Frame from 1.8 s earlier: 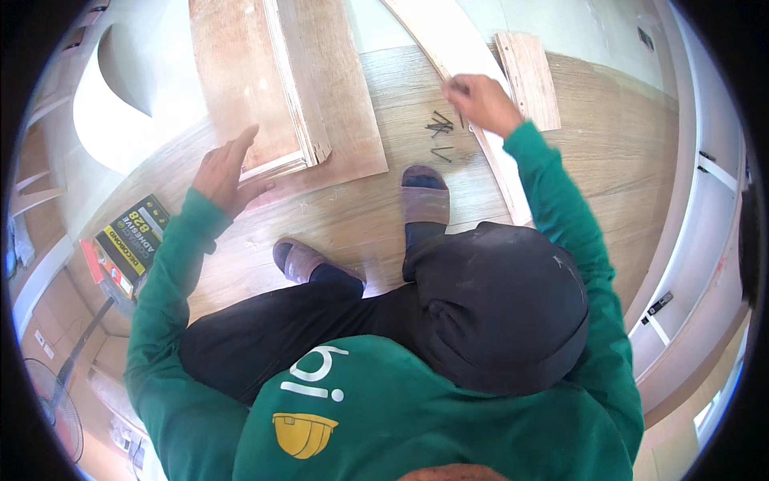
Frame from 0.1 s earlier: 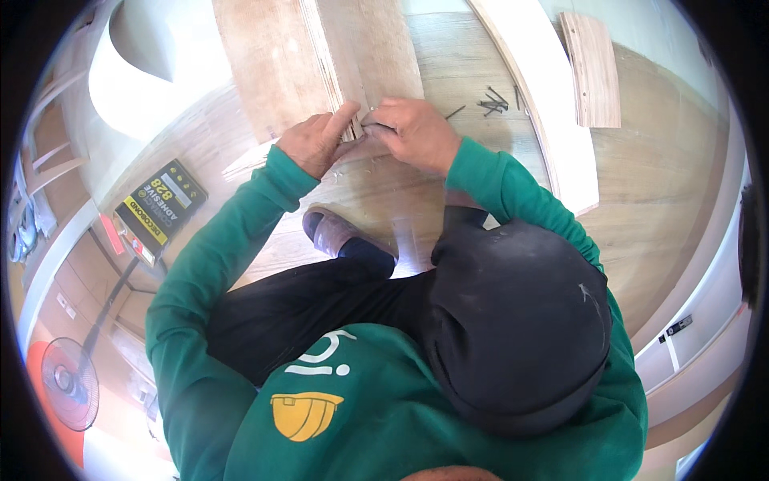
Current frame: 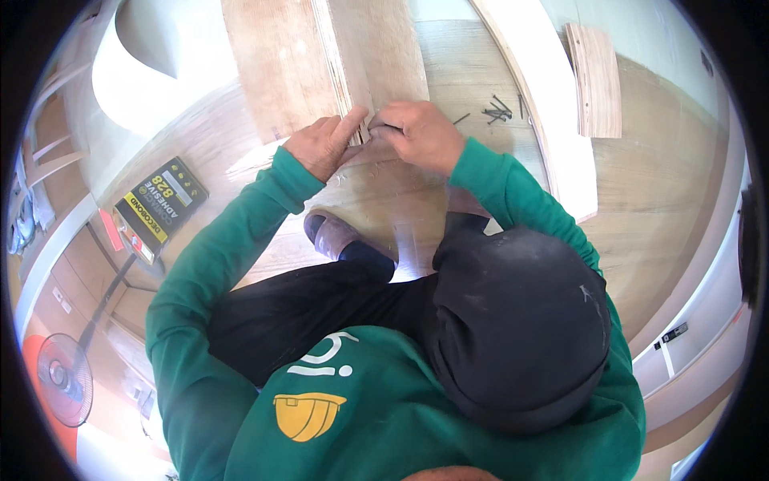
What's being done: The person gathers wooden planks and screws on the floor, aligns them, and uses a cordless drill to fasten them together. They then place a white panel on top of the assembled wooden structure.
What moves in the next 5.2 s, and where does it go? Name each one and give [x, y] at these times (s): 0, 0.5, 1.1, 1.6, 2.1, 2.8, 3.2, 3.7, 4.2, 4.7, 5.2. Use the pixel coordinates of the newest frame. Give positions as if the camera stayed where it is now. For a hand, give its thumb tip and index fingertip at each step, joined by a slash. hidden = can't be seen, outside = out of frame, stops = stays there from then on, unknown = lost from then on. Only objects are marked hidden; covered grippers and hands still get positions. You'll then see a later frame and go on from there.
short plywood plank with white face: [291, 154] [305, 152] [300, 151] [298, 151] [295, 162] [224, 153] [203, 137] [242, 161] [242, 185] [263, 138] [285, 145]
left hand: [363, 148]/[360, 111] [362, 146]/[366, 110] [370, 144]/[384, 114] [369, 148]/[387, 112] [308, 173]/[307, 155] [218, 196]/[186, 182] [177, 187]/[179, 146] [198, 170]/[228, 141] [232, 165]/[252, 152] [223, 148]/[240, 128] [316, 146]/[311, 122]
right hand: [382, 136]/[379, 131] [397, 129]/[392, 119] [419, 137]/[417, 130] [414, 144]/[411, 129] [483, 107]/[482, 90] [288, 152]/[269, 117] [279, 197]/[277, 163] [364, 122]/[363, 108] [348, 127]/[348, 109] [317, 177]/[296, 152] [335, 137]/[318, 121]

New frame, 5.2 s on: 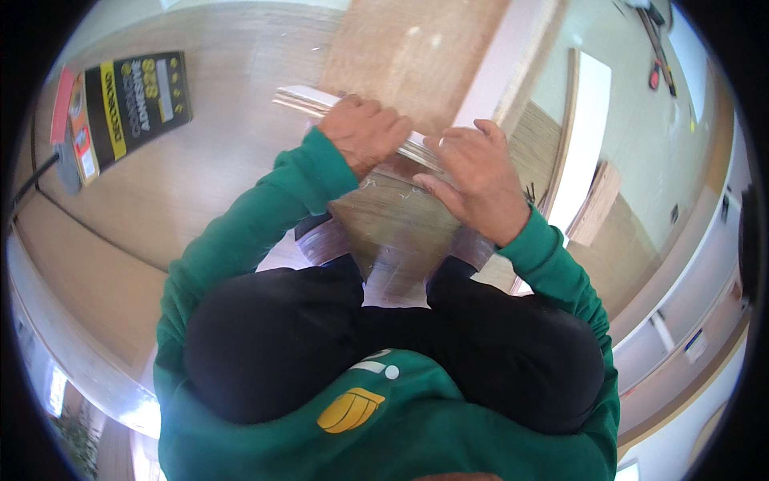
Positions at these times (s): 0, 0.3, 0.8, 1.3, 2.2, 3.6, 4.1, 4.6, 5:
short plywood plank with white face: [367, 127] [365, 128] [363, 126] [355, 124] [362, 124] [368, 131] [361, 131] [362, 131] [408, 134]
black screw: [484, 181] [484, 181] [474, 171] [465, 165] [476, 170] stops
left hand: [386, 147]/[404, 122] [390, 147]/[402, 133] [416, 173]/[422, 144] [410, 165]/[411, 145] [423, 165]/[428, 139] [427, 166]/[439, 146] [420, 166]/[435, 146] [421, 168]/[433, 147] [428, 190]/[456, 121]
right hand: [446, 163]/[446, 139] [499, 179]/[500, 159] [456, 172]/[453, 165] [449, 172]/[449, 162] [464, 173]/[459, 163] [464, 172]/[459, 164] [460, 173]/[458, 165] [617, 64]/[624, 58] [597, 49]/[598, 43]

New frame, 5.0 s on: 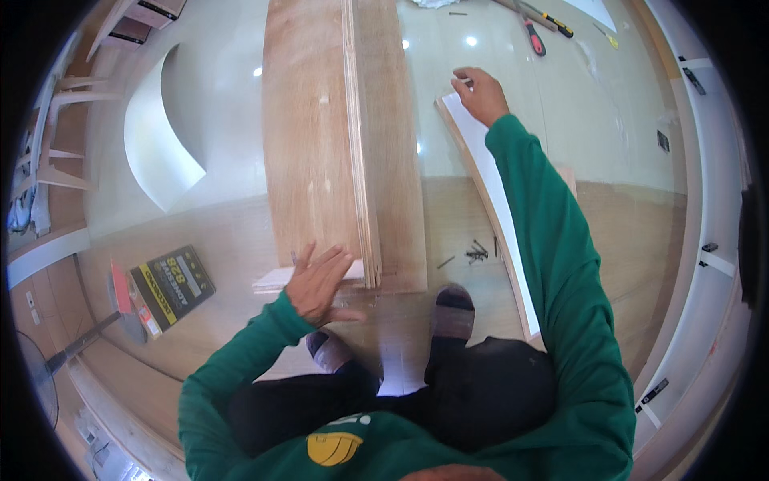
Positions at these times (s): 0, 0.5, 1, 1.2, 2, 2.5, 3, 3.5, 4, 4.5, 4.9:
white cloth rag: [435, 2] [435, 2] outside [429, 23] stops
gray and yellow cordless drill: outside outside outside outside [541, 145] [490, 289] [484, 292] [484, 290] [484, 291] [484, 287] [486, 280]
left hand: [361, 301]/[348, 249] [347, 120]/[319, 103] [349, 123]/[322, 107] [349, 129]/[322, 111] [333, 115]/[312, 96] [344, 293]/[355, 235] [356, 282]/[375, 247] [355, 278]/[374, 247] [351, 277]/[371, 247] [353, 277]/[373, 248] [357, 281]/[368, 242]
right hand: [457, 80]/[458, 71] [443, 20]/[455, 2] [423, 18]/[427, 13] outside [526, 168]/[532, 147] [489, 300]/[481, 287] [485, 301]/[479, 288] [483, 301]/[477, 288] [481, 302]/[475, 292] [482, 298]/[473, 289] [484, 291]/[476, 279]

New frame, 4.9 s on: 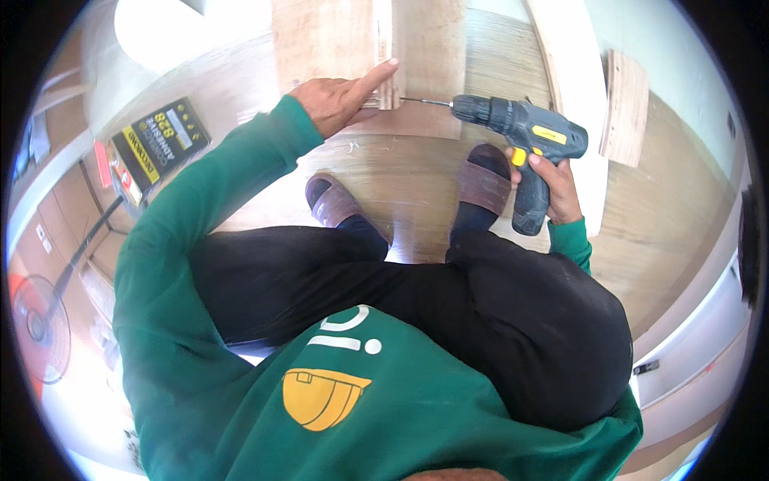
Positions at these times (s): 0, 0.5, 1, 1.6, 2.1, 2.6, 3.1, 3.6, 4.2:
short plywood plank with white face: [315, 108] [311, 106] [315, 103] [308, 108] [296, 103] [314, 106] [311, 112] [312, 111] [303, 110]
gray and yellow cordless drill: [535, 142] [536, 143] [544, 141] [542, 140] [538, 138] [544, 142] [551, 139] [539, 148] [541, 153]
left hand: [368, 113]/[388, 63] [382, 114]/[376, 78] [389, 116]/[378, 95] [377, 115]/[376, 103] [369, 105]/[368, 94] [386, 114]/[385, 103] [369, 116]/[367, 104] [377, 117]/[374, 107] [383, 120]/[367, 95]
right hand: [530, 156]/[521, 140] [537, 156]/[527, 138] [546, 157]/[535, 140] [558, 162]/[545, 149] [559, 162]/[544, 151] [563, 165]/[549, 154] [571, 158]/[555, 150] [556, 164]/[538, 160] [538, 168]/[530, 151]

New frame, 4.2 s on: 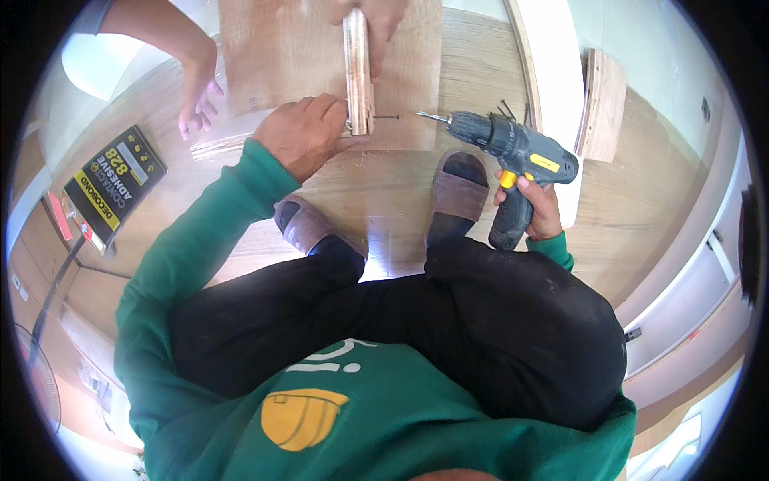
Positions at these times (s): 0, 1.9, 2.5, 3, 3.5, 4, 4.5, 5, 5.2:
short plywood plank with white face: [267, 135] [270, 137] [274, 134] [273, 127] [271, 130] [286, 123] [291, 118] [321, 124] [315, 125]
gray and yellow cordless drill: [524, 164] [515, 154] [515, 152] [515, 150] [514, 150] [519, 148] [519, 144] [518, 144] [525, 143]
left hand: [356, 139]/[337, 113] [350, 139]/[326, 120] [352, 135]/[329, 118] [351, 133]/[329, 115] [348, 133]/[333, 112] [346, 121]/[354, 102] [358, 121]/[356, 93] [348, 122]/[337, 103] [357, 119]/[339, 100]
right hand: [520, 178]/[509, 159] [507, 168]/[496, 146] [507, 165]/[495, 145] [505, 165]/[496, 148] [504, 164]/[495, 148] [517, 161]/[504, 139] [518, 163]/[505, 140] [511, 159]/[498, 139] [516, 159]/[504, 134]

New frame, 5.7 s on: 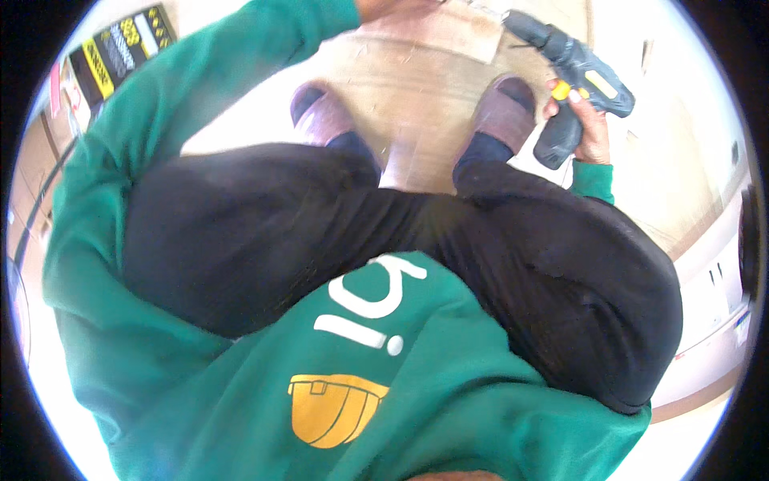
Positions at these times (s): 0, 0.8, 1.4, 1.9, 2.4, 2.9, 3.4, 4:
left hand: outside [406, 12]/outside [410, 16]/outside [410, 20]/outside [412, 18]/outside [415, 17]/outside [410, 19]/outside [416, 21]/outside

